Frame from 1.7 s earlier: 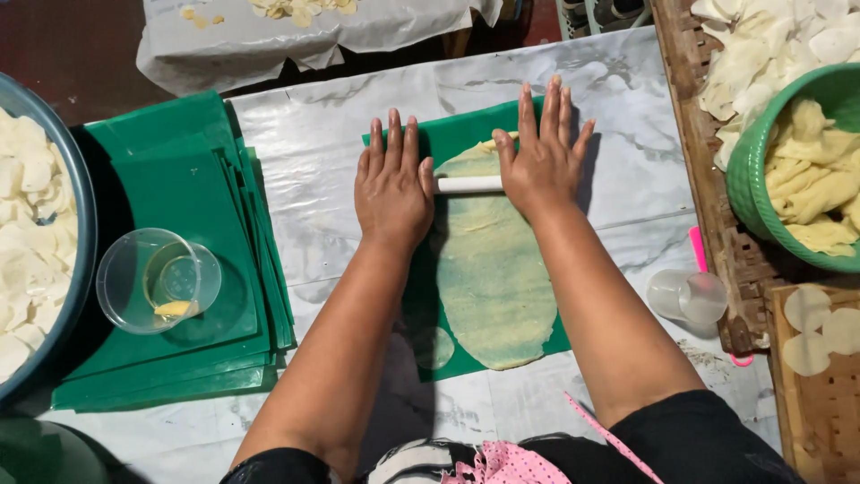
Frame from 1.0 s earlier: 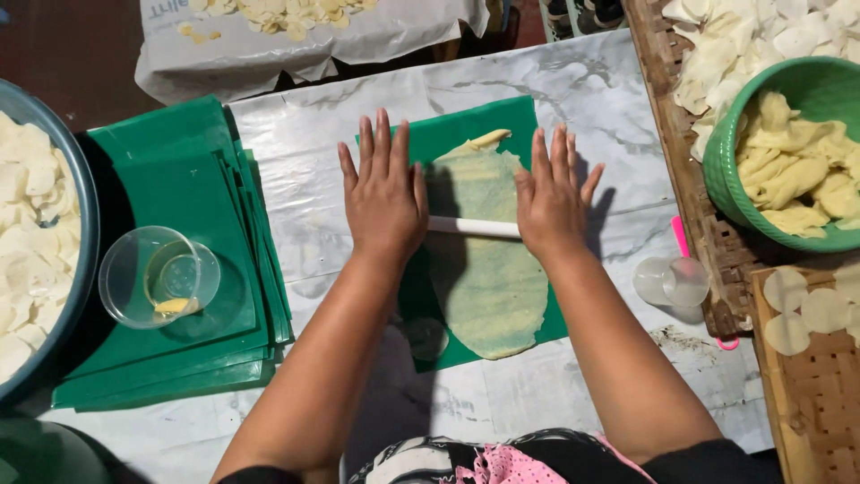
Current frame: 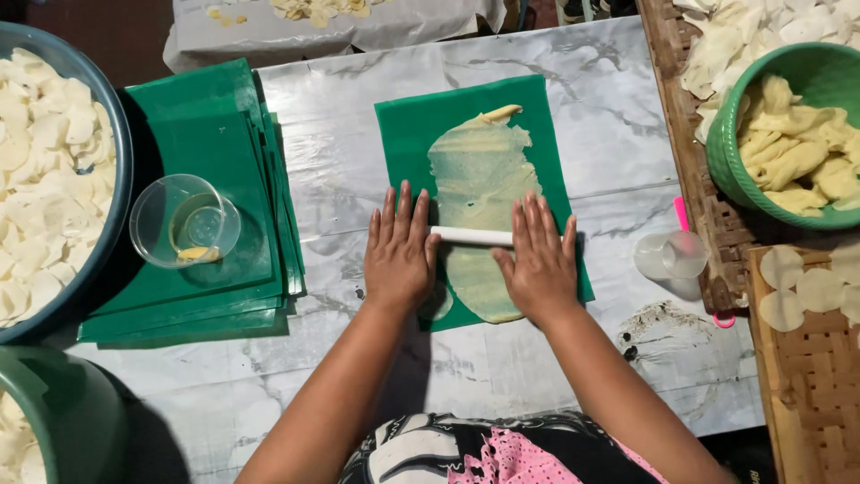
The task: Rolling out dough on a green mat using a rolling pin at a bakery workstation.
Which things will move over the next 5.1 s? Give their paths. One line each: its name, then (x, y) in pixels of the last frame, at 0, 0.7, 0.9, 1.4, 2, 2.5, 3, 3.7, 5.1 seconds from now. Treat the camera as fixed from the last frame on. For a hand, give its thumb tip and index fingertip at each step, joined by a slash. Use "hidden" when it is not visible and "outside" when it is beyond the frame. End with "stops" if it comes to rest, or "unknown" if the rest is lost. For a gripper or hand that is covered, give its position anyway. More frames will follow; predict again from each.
white rolling pin: (476, 237) (470, 207) (471, 178) (475, 180) (486, 122) (484, 121) (487, 130) (481, 148) (459, 136)
left hand: (439, 236)/(425, 193) (437, 189)/(426, 150) (438, 127)/(414, 91) (438, 140)/(416, 103) (444, 97)/(419, 67) (441, 97)/(422, 68) (444, 123)/(432, 90) (444, 129)/(426, 88) (423, 111)/(399, 76)
right hand: (491, 250)/(516, 203) (487, 204)/(501, 161) (493, 131)/(516, 93) (502, 148)/(511, 122) (526, 129)/(527, 101) (503, 120)/(528, 79) (506, 139)/(531, 97) (503, 119)/(521, 80) (474, 103)/(506, 58)

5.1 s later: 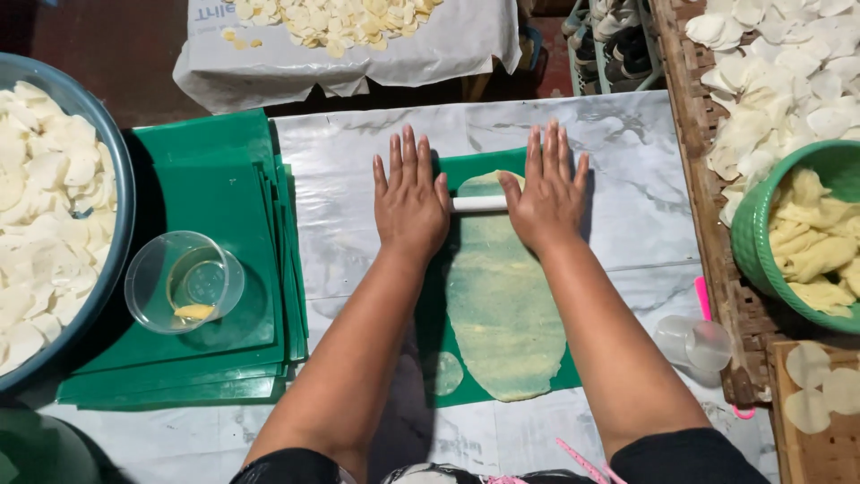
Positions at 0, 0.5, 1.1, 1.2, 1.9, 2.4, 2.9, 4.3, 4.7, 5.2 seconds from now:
white rolling pin: (481, 203) (490, 229) (488, 210) (491, 223) (494, 302) (498, 351) (506, 363) (492, 421) stops
left hand: (446, 176)/(423, 138) (453, 241)/(433, 198) (451, 195)/(436, 160) (449, 225)/(437, 187) (464, 248)/(443, 203) (458, 361)/(450, 315) (470, 338)/(457, 291) (455, 434)/(471, 402) stops
right hand: (500, 173)/(535, 129) (508, 254)/(543, 207) (506, 204)/(536, 159) (508, 236)/(535, 189) (518, 266)/(533, 222) (517, 366)/(522, 326) (528, 331)/(532, 293) (774, 194)/(794, 171) (808, 191)/(830, 172) (754, 215)/(785, 205)

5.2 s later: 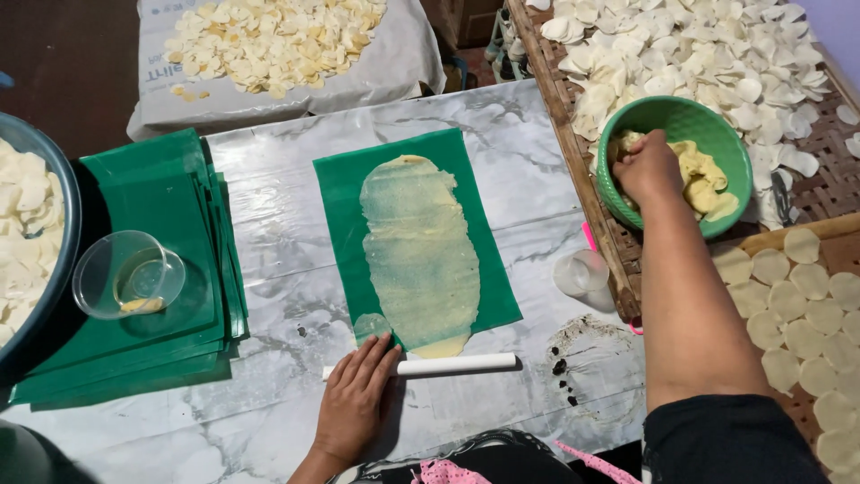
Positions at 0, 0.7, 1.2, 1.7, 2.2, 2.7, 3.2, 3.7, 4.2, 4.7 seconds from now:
white rolling pin: (421, 367) (421, 367) (421, 367) (421, 367) (421, 367) (410, 380) (419, 383) (426, 393) (376, 278) (372, 275)
small piece of yellow dough: (629, 141) (631, 143) (633, 142) (377, 280) stops
left hand: (390, 380)/(399, 347) (384, 378)/(398, 348) (386, 375)/(399, 346) (387, 382)/(396, 355) (356, 367)/(363, 331) (398, 262)/(390, 228) (413, 265)/(394, 224) (384, 238)/(360, 207) (340, 269)/(324, 239) (333, 260)/(318, 232)
right hand: (617, 165)/(636, 152) (615, 163)/(636, 150) (647, 137)/(653, 136) (372, 283)/(382, 275) (412, 307)/(421, 303) (445, 358)/(462, 371) (440, 368)/(464, 371) (462, 399)/(469, 384) (381, 273)/(405, 265) (385, 252)/(410, 261)

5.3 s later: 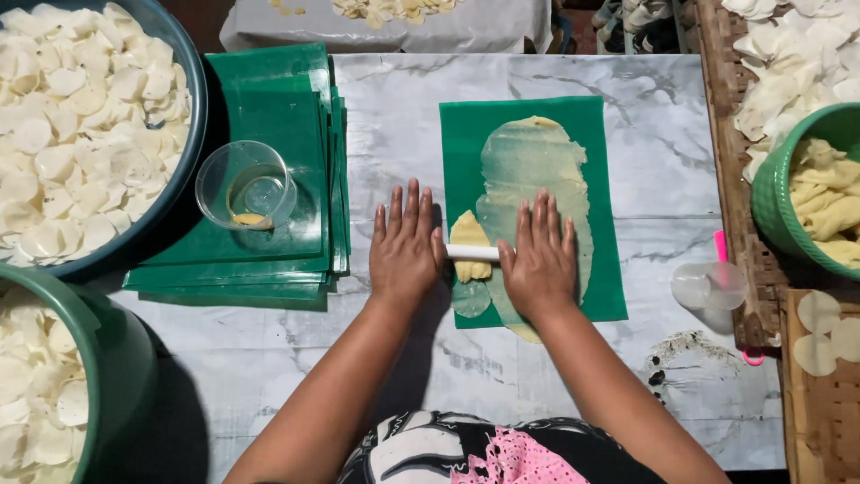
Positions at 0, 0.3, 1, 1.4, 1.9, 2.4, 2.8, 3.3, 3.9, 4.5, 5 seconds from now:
white rolling pin: (473, 251) (476, 232) (475, 235) (478, 261) (473, 265) (474, 274) (471, 241) (477, 269) (475, 274) (468, 259) (479, 290)
left hand: (439, 231)/(427, 190) (440, 194)/(423, 156) (437, 202)/(420, 165) (444, 252)/(435, 215) (429, 241)/(419, 204) (433, 268)/(416, 230) (430, 204)/(413, 168) (437, 262)/(422, 229) (430, 256)/(413, 220) (425, 229)/(407, 193) (432, 268)/(423, 236)
right hand: (500, 241)/(523, 205) (499, 199)/(520, 159) (494, 204)/(513, 166) (504, 274)/(499, 241) (495, 264)/(491, 230) (498, 282)/(520, 239) (492, 209)/(509, 171) (513, 280)/(506, 258) (496, 276)/(518, 234) (488, 239)/(508, 196) (520, 306)/(512, 283)

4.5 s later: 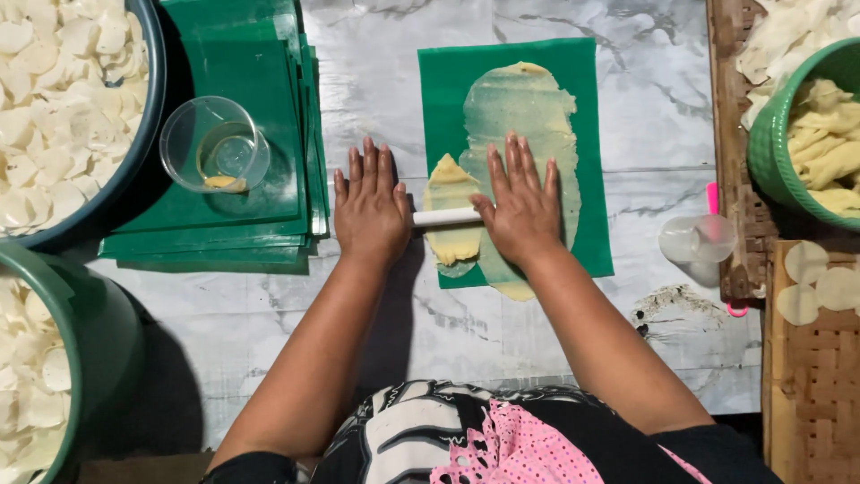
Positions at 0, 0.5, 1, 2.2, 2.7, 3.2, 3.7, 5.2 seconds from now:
white rolling pin: (450, 216) (462, 248) (464, 255) (459, 255) (462, 259) (467, 280) (460, 227) (459, 202)
left hand: (404, 186)/(384, 148) (413, 227)/(403, 194) (419, 246)/(408, 204) (425, 242)/(413, 200) (429, 249)/(418, 209) (431, 299)/(426, 252) (420, 178)/(402, 137) (414, 169)/(391, 123)
right hand: (469, 194)/(490, 149) (503, 262)/(495, 240) (489, 261)/(511, 220) (485, 229)/(504, 189) (489, 238)/(513, 200) (491, 277)/(518, 234) (480, 167)/(504, 126) (471, 214)/(490, 173)

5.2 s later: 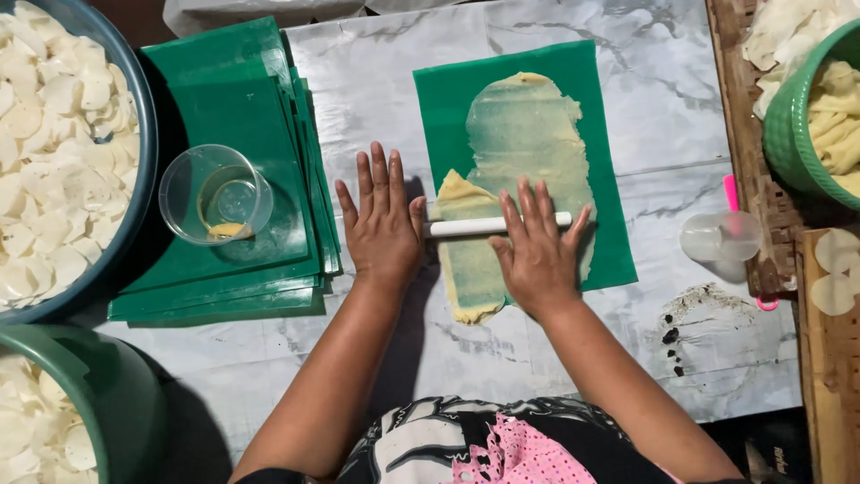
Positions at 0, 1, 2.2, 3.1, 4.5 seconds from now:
white rolling pin: (473, 226) (460, 191) (478, 213) (458, 203) (472, 228)
left hand: (423, 196)/(394, 152) (420, 150)/(398, 111) (439, 187)/(434, 148) (430, 212)/(406, 171) (429, 245)/(411, 205)
right hand: (487, 238)/(501, 192) (471, 155)/(496, 109) (506, 224)/(502, 204) (476, 185)/(492, 141) (489, 252)/(504, 206)

